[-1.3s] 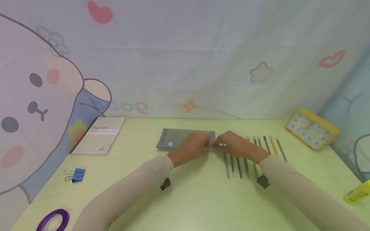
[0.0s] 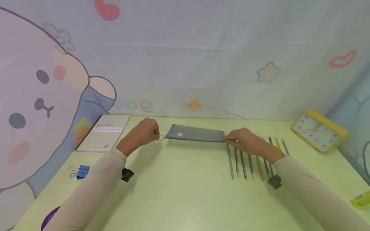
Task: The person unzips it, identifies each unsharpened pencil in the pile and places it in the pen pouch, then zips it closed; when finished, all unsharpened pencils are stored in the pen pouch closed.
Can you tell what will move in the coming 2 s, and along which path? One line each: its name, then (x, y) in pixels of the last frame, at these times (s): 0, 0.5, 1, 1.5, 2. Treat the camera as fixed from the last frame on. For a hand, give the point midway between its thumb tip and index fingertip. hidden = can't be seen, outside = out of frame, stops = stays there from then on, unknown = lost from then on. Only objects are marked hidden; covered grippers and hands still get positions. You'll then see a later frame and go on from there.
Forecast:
gray mesh zipper pen pouch: (195, 134) (194, 135) (195, 136) (193, 142) (189, 143)
left hand: (160, 137) (162, 144) (182, 136) (190, 144) (187, 142)
right hand: (222, 140) (221, 136) (219, 138) (218, 136) (226, 126)

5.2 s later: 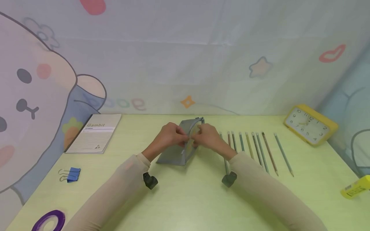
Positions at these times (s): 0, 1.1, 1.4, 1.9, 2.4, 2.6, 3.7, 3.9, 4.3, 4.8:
gray-green unsharpened pencil: (263, 153) (264, 155) (264, 155) (263, 145) (216, 144) (194, 145) hidden hidden hidden hidden
right hand: (193, 131) (255, 143) (257, 147) (254, 140) (213, 131) (195, 134) (210, 126) (230, 126) (245, 139) (243, 148)

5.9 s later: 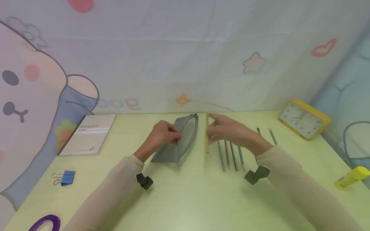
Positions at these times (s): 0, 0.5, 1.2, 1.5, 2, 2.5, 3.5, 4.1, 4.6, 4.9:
dull yellow unsharpened pencil: (208, 133) (183, 138) hidden hidden hidden hidden hidden hidden hidden hidden
dark gray unsharpened pencil: (232, 151) (232, 151) (232, 151) (232, 151) (232, 151) (233, 150) (205, 138) (184, 136) hidden hidden
right hand: (206, 122) (180, 131) (187, 129) (201, 122) (227, 137) (227, 144) (201, 126) (181, 132) (192, 127) (209, 131)

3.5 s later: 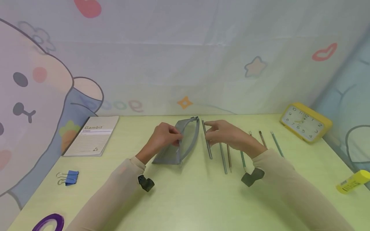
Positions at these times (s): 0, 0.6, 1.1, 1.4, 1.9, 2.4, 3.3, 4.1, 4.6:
dark gray unsharpened pencil: (207, 139) (185, 137) hidden hidden hidden hidden hidden hidden hidden
gray-blue unsharpened pencil: (223, 153) (223, 153) (223, 153) (223, 153) (221, 153) (219, 150) (190, 139) hidden hidden
right hand: (203, 128) (184, 134) (194, 129) (211, 133) (215, 144) (214, 147) (186, 133) (185, 138) (182, 160)

